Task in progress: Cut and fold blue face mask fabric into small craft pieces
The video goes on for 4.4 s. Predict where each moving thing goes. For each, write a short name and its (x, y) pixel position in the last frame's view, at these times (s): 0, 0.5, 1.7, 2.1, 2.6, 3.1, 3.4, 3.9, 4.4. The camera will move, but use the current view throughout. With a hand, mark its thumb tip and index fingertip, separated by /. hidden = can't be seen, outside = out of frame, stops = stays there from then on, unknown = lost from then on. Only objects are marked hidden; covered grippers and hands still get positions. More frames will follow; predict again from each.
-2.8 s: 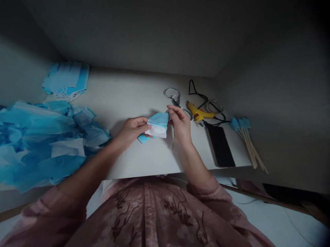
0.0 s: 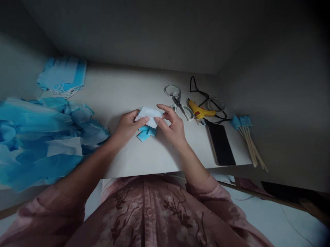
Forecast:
blue and white mask fabric piece: (150, 116) (148, 119) (150, 121) (145, 115) (155, 113) (150, 116) (154, 114) (150, 121) (160, 113)
left hand: (151, 119)/(148, 119) (146, 115)/(144, 117) (148, 116)/(147, 117) (142, 110)/(140, 113) (147, 113)/(149, 111) (151, 121)/(148, 106) (146, 119)/(147, 106) (149, 117)/(144, 123) (151, 116)/(148, 125)
right hand: (155, 118)/(156, 107) (153, 119)/(153, 105) (151, 124)/(150, 118) (153, 122)/(149, 116) (160, 112)/(163, 120) (155, 116)/(158, 123) (159, 113)/(162, 121) (153, 118)/(153, 122) (163, 111)/(163, 115)

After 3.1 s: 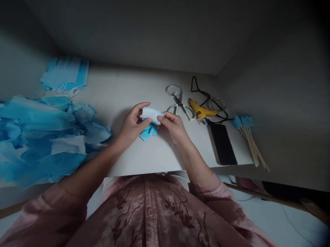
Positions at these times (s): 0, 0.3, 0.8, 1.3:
blue and white mask fabric piece: (152, 115) (156, 113) (152, 120) (162, 112)
left hand: (153, 120)/(150, 105) (148, 118)/(149, 105) (151, 116)/(146, 122) (154, 115)/(151, 124)
right hand: (157, 115)/(160, 122) (161, 112)/(164, 120) (155, 117)/(155, 121) (165, 110)/(165, 114)

